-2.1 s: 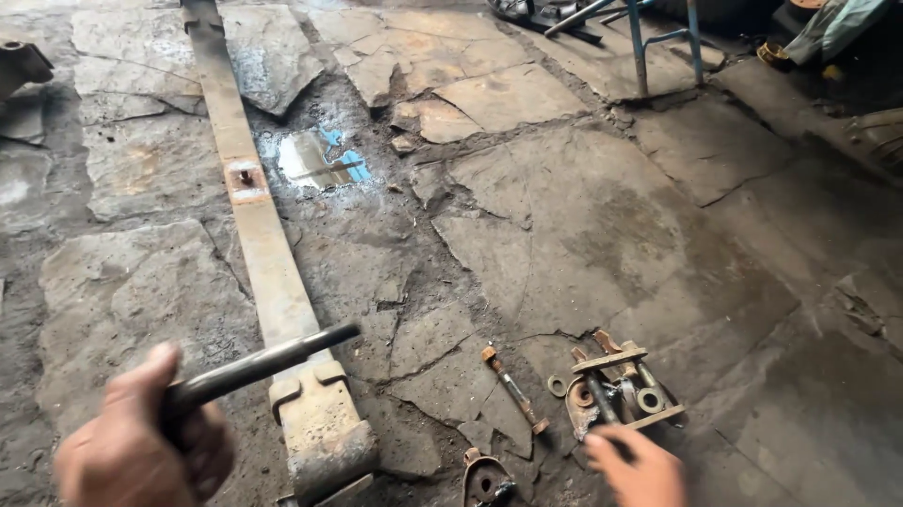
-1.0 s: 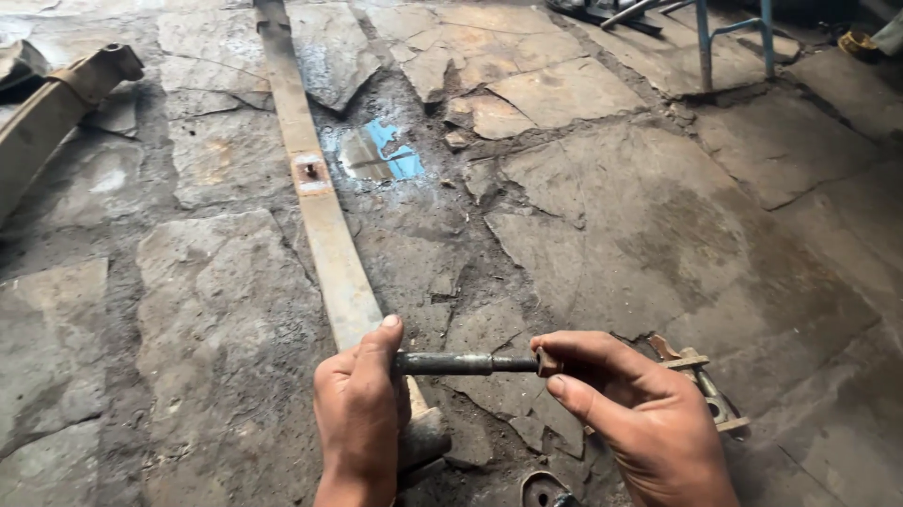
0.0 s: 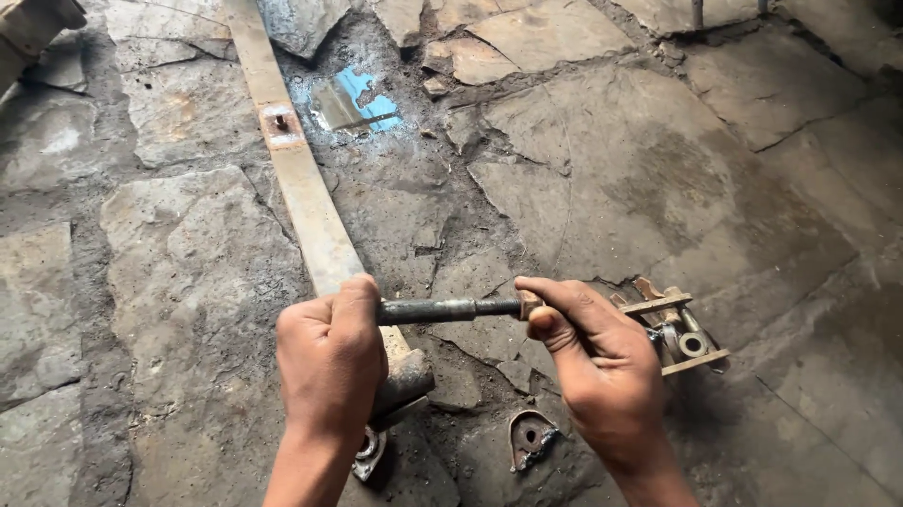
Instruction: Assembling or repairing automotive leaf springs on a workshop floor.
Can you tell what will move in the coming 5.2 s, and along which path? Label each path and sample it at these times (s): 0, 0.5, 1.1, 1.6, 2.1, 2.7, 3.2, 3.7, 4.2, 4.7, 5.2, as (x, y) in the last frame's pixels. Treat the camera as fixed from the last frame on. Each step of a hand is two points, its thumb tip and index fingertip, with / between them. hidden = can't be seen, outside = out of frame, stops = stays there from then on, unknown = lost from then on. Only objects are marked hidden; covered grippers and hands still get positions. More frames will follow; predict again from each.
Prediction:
dark steel shackle bolt: (440, 310) (441, 312) (448, 309) (446, 306) (455, 315) (459, 323) (453, 321) (449, 333) (450, 335) (445, 327) (463, 319)
rusty hex nut: (531, 306) (526, 305) (532, 302) (527, 297) (531, 308) (538, 320) (534, 317) (540, 337) (539, 340) (534, 331) (553, 318)
left hand: (358, 276)/(378, 347) (364, 278)/(380, 346) (368, 279)/(386, 344) (365, 281)/(386, 347) (382, 286)/(402, 335) (389, 287)/(406, 322) (384, 287)/(399, 318) (373, 288)/(390, 333) (378, 290)/(394, 338) (366, 292)/(388, 333) (395, 304)/(396, 306)
right hand: (534, 314)/(523, 283) (546, 290)/(520, 314) (546, 285)/(516, 291) (548, 287)/(515, 277) (545, 291)/(517, 306) (557, 304)/(526, 325) (563, 313)/(527, 319) (536, 342)/(523, 324) (539, 341)/(523, 334) (547, 353)/(539, 322) (574, 339)/(569, 324)

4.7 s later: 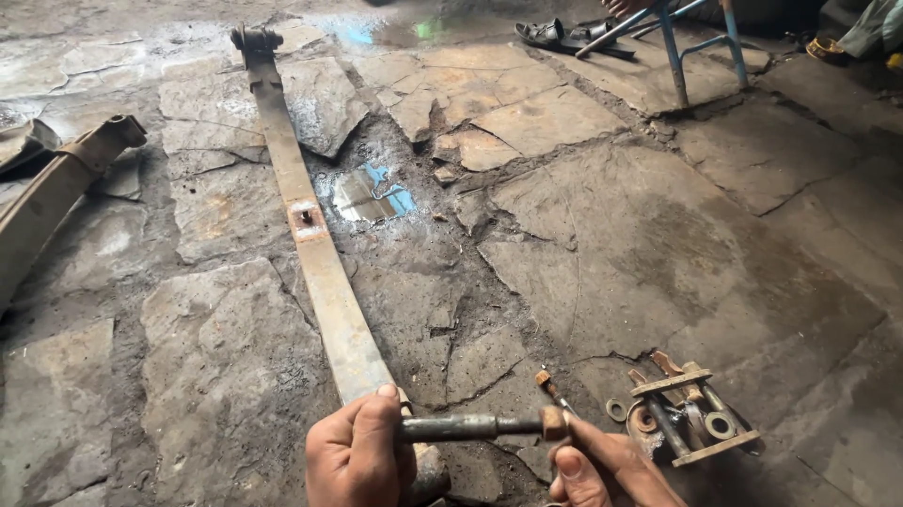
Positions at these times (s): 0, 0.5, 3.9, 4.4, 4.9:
dark steel shackle bolt: (461, 427) (479, 417) outside (353, 500) (348, 500)
rusty hex nut: (555, 422) (572, 409) hidden outside outside
left hand: (383, 394)/(404, 435) (410, 408)/(412, 404) (308, 419)/(318, 425) (266, 420)/(278, 485) (277, 419)/(285, 491)
right hand: (569, 448)/(559, 411) (596, 433)/(590, 414) unknown

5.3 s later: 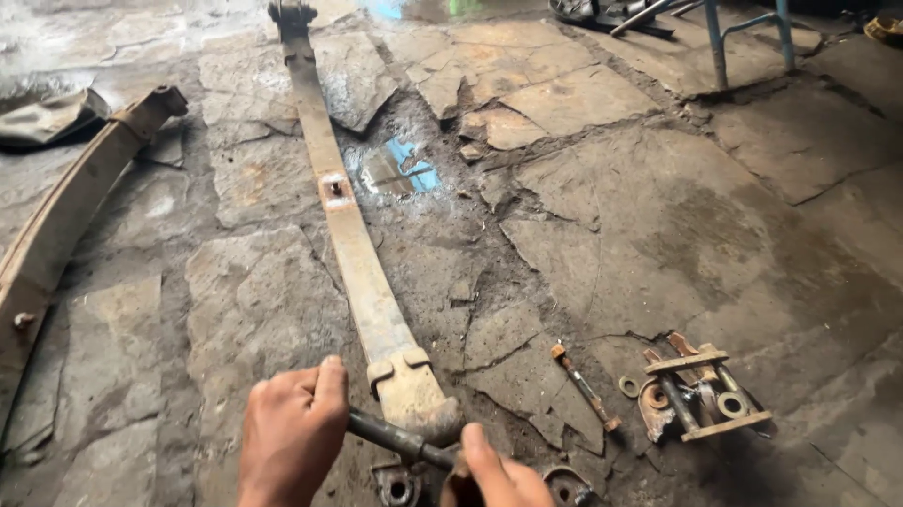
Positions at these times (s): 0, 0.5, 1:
dark steel shackle bolt: (388, 435) (396, 437) (418, 439)
rusty hex nut: (460, 466) (465, 471) (481, 475)
left hand: (337, 355)/(332, 412) (347, 362)/(351, 401) (381, 355)/(374, 394)
right hand: (458, 445)/(461, 444) (470, 484)/(471, 478) (479, 479)/(470, 464)

